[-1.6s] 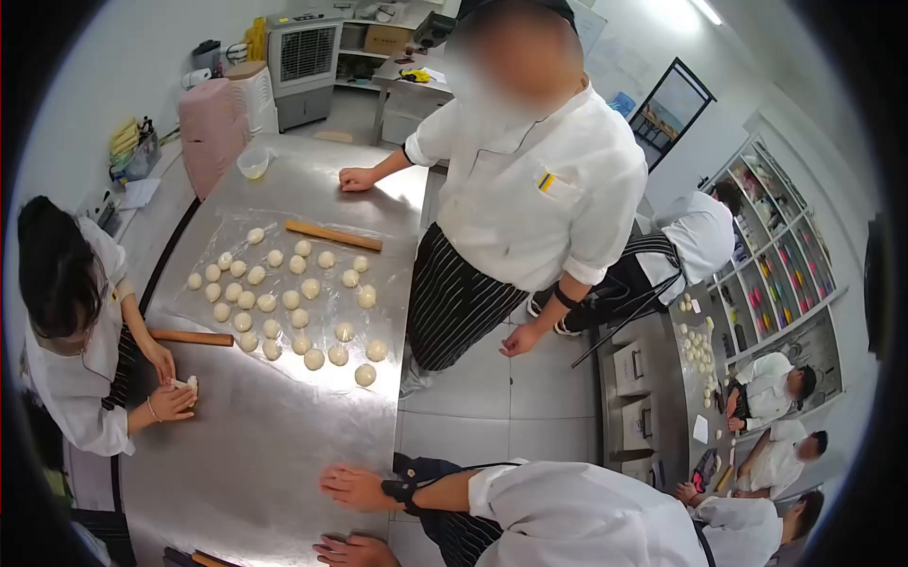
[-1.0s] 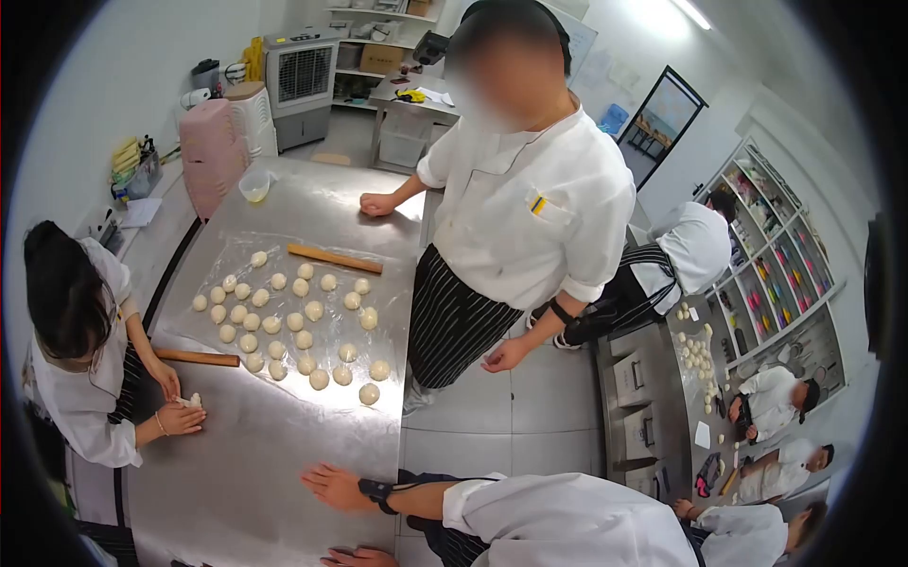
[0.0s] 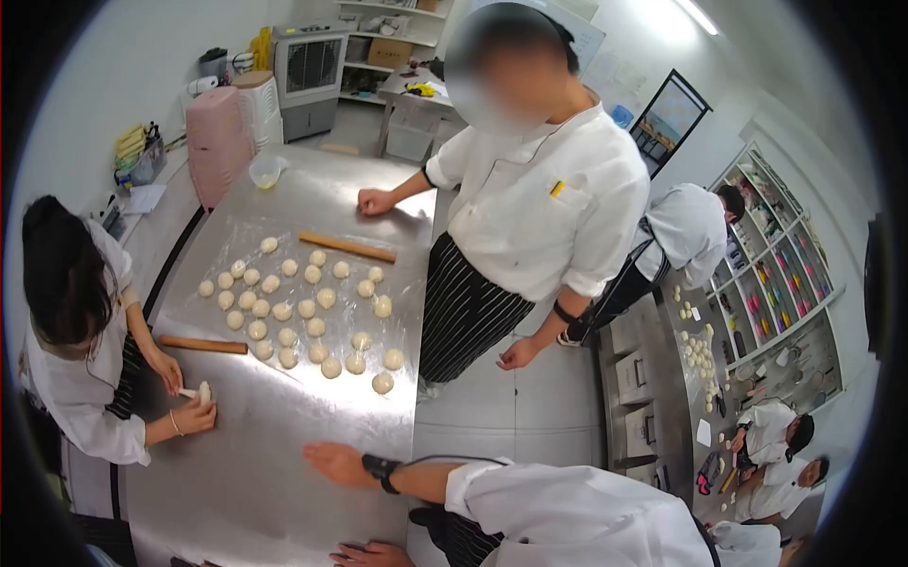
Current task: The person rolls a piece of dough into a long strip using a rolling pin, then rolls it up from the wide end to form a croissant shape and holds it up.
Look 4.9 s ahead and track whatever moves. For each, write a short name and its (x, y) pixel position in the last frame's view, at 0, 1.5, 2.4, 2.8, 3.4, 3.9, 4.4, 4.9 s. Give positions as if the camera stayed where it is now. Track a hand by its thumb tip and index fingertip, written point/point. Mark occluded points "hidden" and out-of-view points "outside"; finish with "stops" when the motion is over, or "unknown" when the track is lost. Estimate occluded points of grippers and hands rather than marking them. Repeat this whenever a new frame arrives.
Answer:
small white dough ball: hidden hidden hidden hidden hidden hidden (343, 457) (309, 444)
right hand: (324, 467)/(309, 453) (317, 461)/(314, 459) (344, 476)/(342, 473) (329, 471)/(323, 466) (331, 456)/(331, 455) (306, 469)/(306, 467) (332, 459)/(330, 458) (300, 444)/(299, 443)

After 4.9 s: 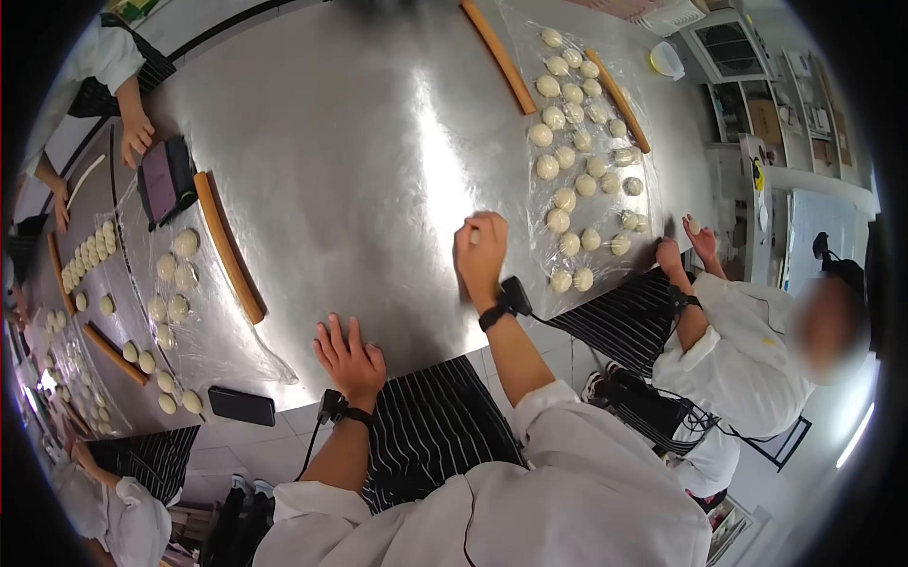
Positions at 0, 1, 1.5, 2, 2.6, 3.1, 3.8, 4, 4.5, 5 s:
right hand: (468, 226)/(470, 224) (420, 275)/(426, 280) (420, 243)/(418, 238) (436, 253)/(433, 247) (402, 290)/(399, 286) (390, 260)/(393, 258) (389, 288)/(390, 286) (396, 250)/(393, 247) (399, 264)/(404, 260) (361, 279)/(365, 276)

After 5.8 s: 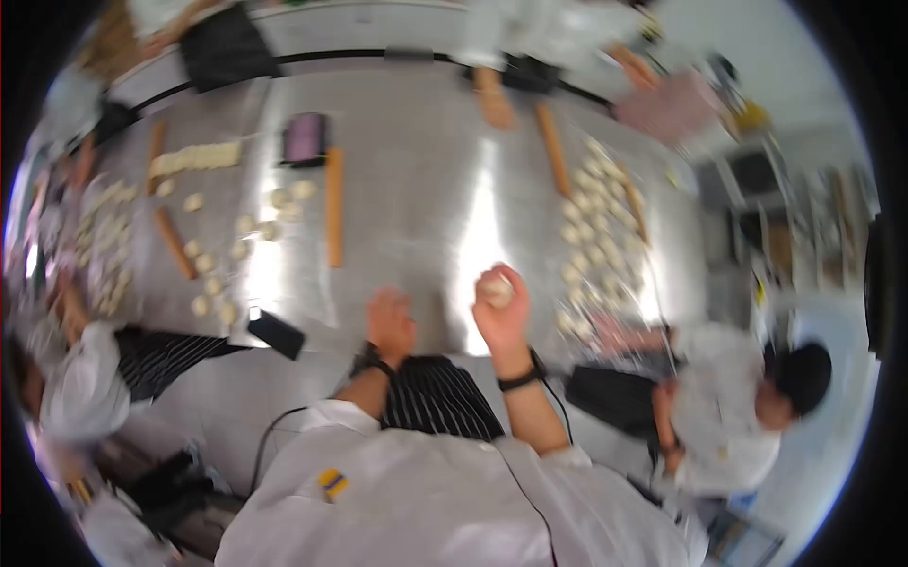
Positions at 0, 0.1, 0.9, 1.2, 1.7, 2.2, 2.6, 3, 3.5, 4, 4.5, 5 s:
small white dough ball: (495, 291) (513, 295) (500, 363) (526, 368) (557, 374) (589, 414) (595, 417) (581, 410) (595, 373) (606, 333) (605, 325) (605, 322)
clear plastic wrap sheet: (602, 244) (602, 244) (602, 244) (602, 244) (602, 244) (591, 262) (581, 261) (587, 261) (596, 276) (608, 278) (607, 286) (602, 284)
left hand: (408, 320)/(407, 297) (410, 322)/(408, 297) (504, 310)/(554, 307) (518, 317)/(564, 311) (569, 332)/(586, 341) (553, 368)/(561, 356) (543, 356)/(551, 352) (553, 360)/(558, 360) (557, 366)/(567, 365) (561, 383)/(572, 374) stops
right hand: (499, 275)/(493, 273) (525, 272)/(519, 271) (614, 413)/(578, 325) (483, 384)/(506, 333) (567, 369)/(568, 353) (601, 403)/(599, 398) (604, 407)/(603, 402) (591, 402)/(588, 396) (558, 376)/(555, 369) (609, 325)/(610, 322) (606, 319)/(610, 313) (603, 317)/(611, 313)

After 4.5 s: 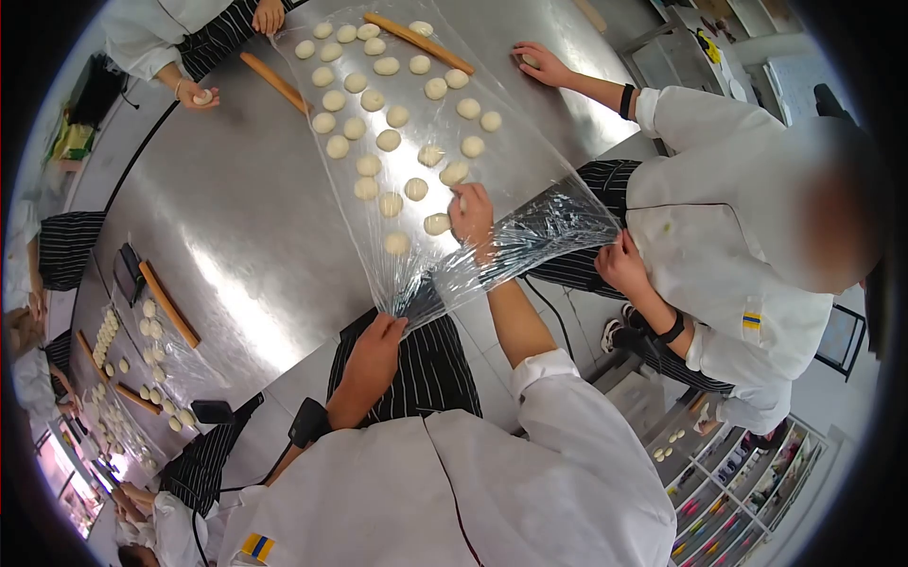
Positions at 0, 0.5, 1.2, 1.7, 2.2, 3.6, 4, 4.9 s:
small white dough piece: (416, 189) (416, 189) (416, 189) (415, 188) (418, 193) (451, 273) (478, 247) (241, 438)
clear plastic wrap sheet: (433, 159) (424, 160) (437, 150) (431, 156) (418, 153) (411, 136) (411, 133) (405, 115)
left hand: (394, 341)/(404, 321) (394, 341)/(404, 323) (412, 338)/(423, 317) (411, 340)/(423, 318) (412, 343)/(423, 318) (408, 302)/(410, 283) (406, 296)/(405, 270) (210, 407)/(223, 381)
right hand: (456, 199)/(455, 188) (453, 198)/(461, 186) (468, 157)/(469, 133) (417, 202)/(408, 179) (415, 205)/(411, 187) (442, 259)/(440, 260) (474, 230)/(468, 232) (239, 480)/(199, 457)

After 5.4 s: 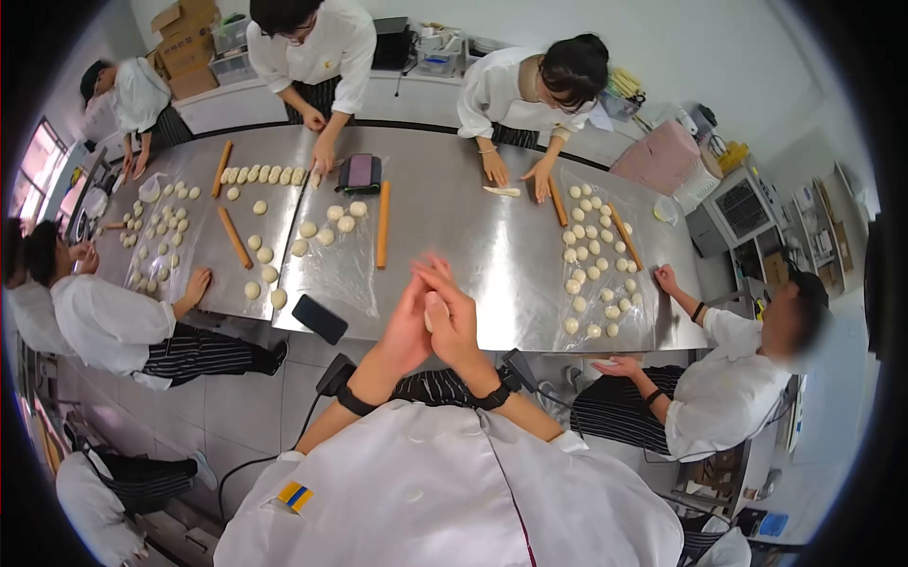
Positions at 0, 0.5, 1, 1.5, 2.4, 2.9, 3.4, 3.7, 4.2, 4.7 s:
small white dough piece: (430, 320) (483, 300) (477, 296) (453, 301) (444, 288) (444, 269) (444, 250) (446, 264) (449, 283) (454, 283)
left hand: (415, 275)/(446, 265) (411, 294)/(412, 289) (420, 311)/(425, 291) (421, 312)/(426, 292) (420, 308)/(425, 289) (420, 309)/(425, 290) (419, 309)/(424, 290) (419, 309)/(425, 291) (419, 308)/(423, 288) (452, 290)/(456, 263)
right hand: (431, 293)/(416, 274) (485, 272)/(472, 277) (471, 287)/(473, 282) (443, 303)/(453, 283) (436, 287)/(452, 268) (436, 261)/(449, 243) (441, 228)/(453, 214) (439, 241)/(450, 226) (440, 331)/(461, 313) (527, 354)/(535, 356)

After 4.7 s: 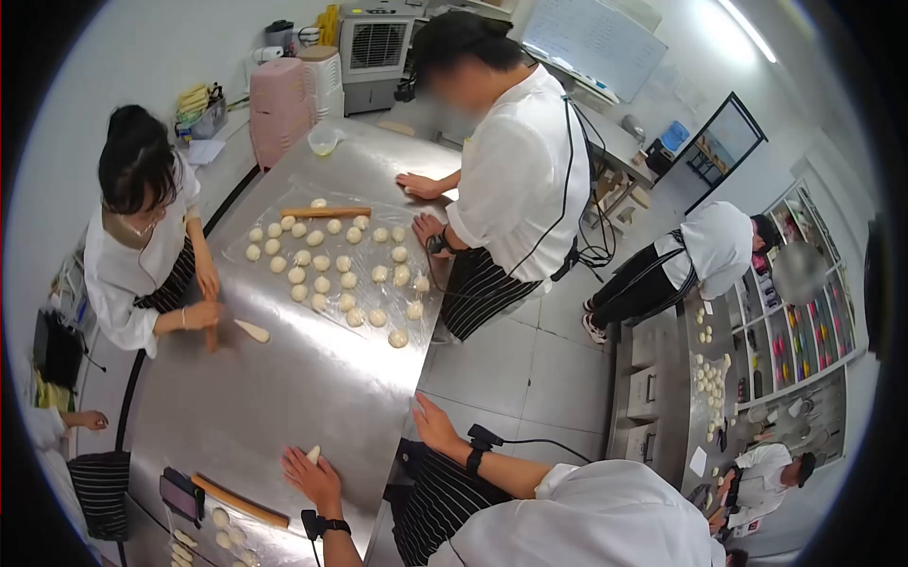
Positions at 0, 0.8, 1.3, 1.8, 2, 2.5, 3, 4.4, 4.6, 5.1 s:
small white dough piece: (314, 455) (316, 456) (312, 463) (320, 472) (313, 480) (303, 473) (300, 474) (322, 482) (294, 473) (307, 469)
left hand: (322, 460)/(292, 446) (322, 464)/(308, 451) (317, 472)/(308, 460) (325, 481)/(308, 467) (309, 489)/(294, 478) (300, 499)/(293, 490) (312, 503)/(308, 494) (315, 503)/(314, 497) stops
right hand: (415, 409)/(419, 393) (344, 466)/(327, 456) (319, 462)/(312, 459) (325, 468)/(305, 452) (299, 470)/(283, 447) (279, 457)/(265, 439) (275, 458)/(261, 438) (317, 483)/(300, 463) (267, 455)/(254, 437) (286, 475)/(269, 453)

